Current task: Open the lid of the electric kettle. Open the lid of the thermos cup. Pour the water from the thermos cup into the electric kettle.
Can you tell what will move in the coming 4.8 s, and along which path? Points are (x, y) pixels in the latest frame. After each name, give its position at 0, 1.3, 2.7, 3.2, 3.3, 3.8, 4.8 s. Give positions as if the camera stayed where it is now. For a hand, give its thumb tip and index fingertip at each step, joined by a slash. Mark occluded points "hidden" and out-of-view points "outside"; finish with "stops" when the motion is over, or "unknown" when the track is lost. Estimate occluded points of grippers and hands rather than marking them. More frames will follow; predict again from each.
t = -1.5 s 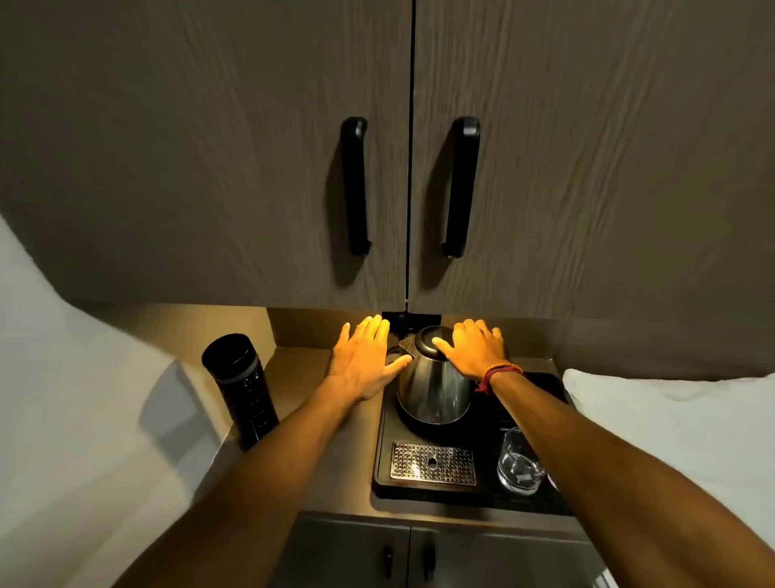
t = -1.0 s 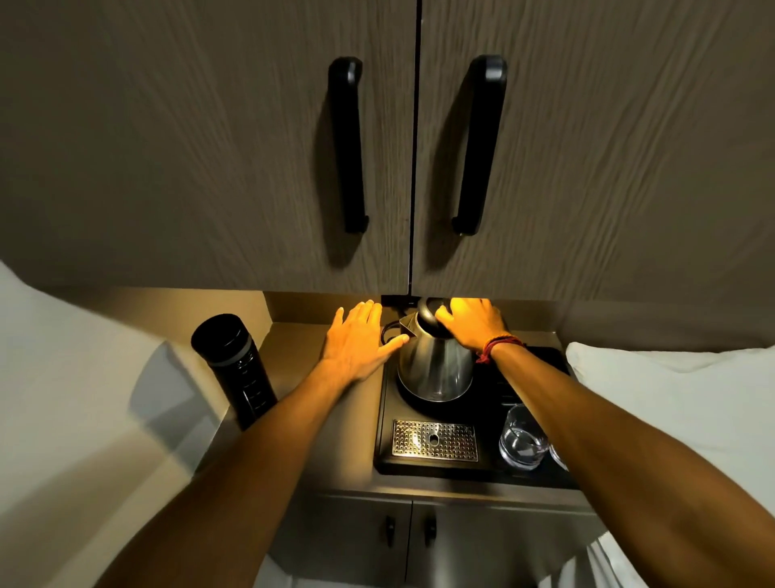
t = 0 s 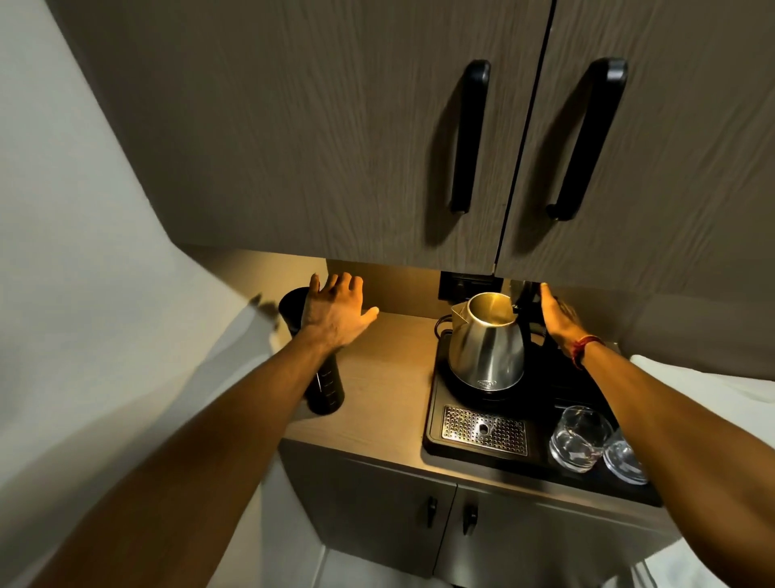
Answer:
stainless steel electric kettle: (487, 346) (375, 358) stops
black thermos cup: (316, 361) (312, 359) (309, 361) (311, 364) (312, 363) (317, 357) (293, 355)
round black thermos lid: (299, 307) (304, 304) (363, 418) (357, 423) stops
left hand: (376, 310)/(354, 285) (326, 315)/(302, 287) (382, 424)/(356, 389) (327, 329)/(274, 316) (332, 344)/(283, 331) (340, 354)/(309, 332) (339, 360)/(317, 321)
right hand: (543, 280)/(527, 294) (409, 320)/(406, 308) (409, 323)/(401, 303) (403, 312)/(404, 297) (400, 308)/(400, 294) (404, 314)/(397, 300) (403, 316)/(400, 318)

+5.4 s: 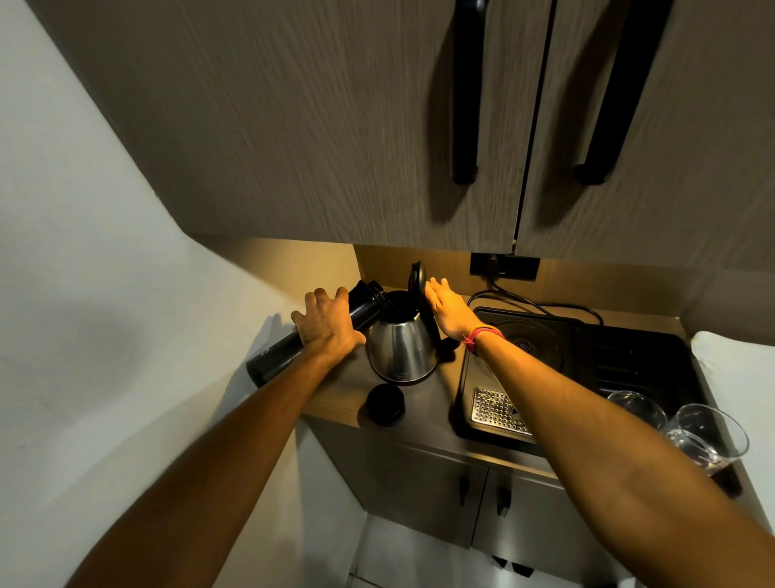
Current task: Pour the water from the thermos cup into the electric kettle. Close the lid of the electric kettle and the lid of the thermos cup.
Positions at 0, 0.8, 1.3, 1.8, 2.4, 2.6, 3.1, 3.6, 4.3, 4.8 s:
black thermos cup: (317, 335) (329, 331) (341, 334) (332, 343) (326, 345) (326, 345) (326, 345) (330, 344) (326, 328) (326, 328)
round black thermos lid: (385, 404) (385, 404) (385, 404) (385, 404) (385, 401) (388, 400) (350, 304) (319, 288) stops
left hand: (362, 339)/(340, 300) (373, 333)/(346, 292) (363, 330)/(332, 303) (354, 338)/(315, 313) (393, 408)/(369, 384) (403, 417)/(381, 380) (371, 317)/(336, 280) (330, 309)/(318, 281) (392, 336)/(383, 295) (404, 347)/(384, 292)
right hand: (431, 298)/(425, 304) (430, 297)/(424, 303) (419, 303)/(429, 314) (392, 305)/(406, 296) (381, 334)/(383, 302) (374, 333)/(377, 301) (365, 322)/(370, 281) (319, 338)/(331, 307) (397, 351)/(402, 291) (423, 340)/(415, 290)

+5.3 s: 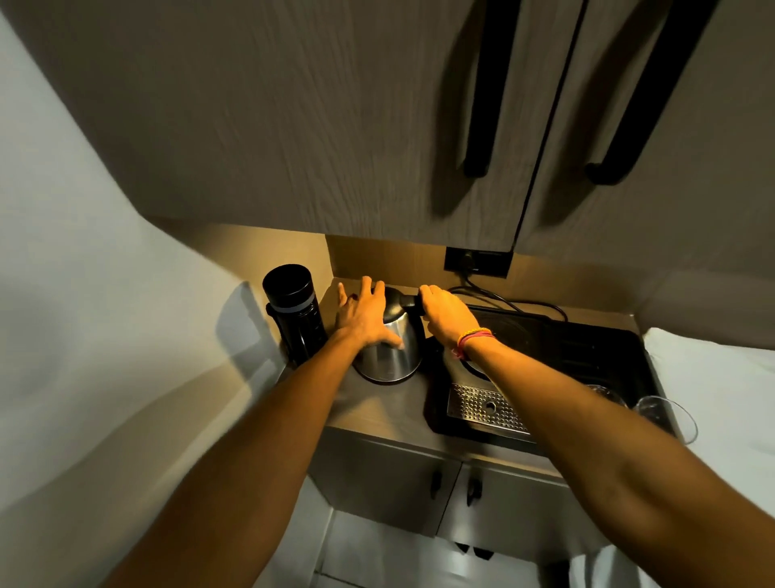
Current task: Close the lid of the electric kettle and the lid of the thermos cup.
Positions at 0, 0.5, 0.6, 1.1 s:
stainless steel electric kettle: (389, 338) (453, 309) (479, 311) (517, 327)
left hand: (404, 346)/(378, 285) (471, 313)/(441, 254) (494, 314)/(462, 255) (536, 332)/(511, 272)
right hand: (431, 316)/(425, 304) (511, 287)/(505, 285) (527, 282)/(513, 276) (569, 308)/(559, 293)

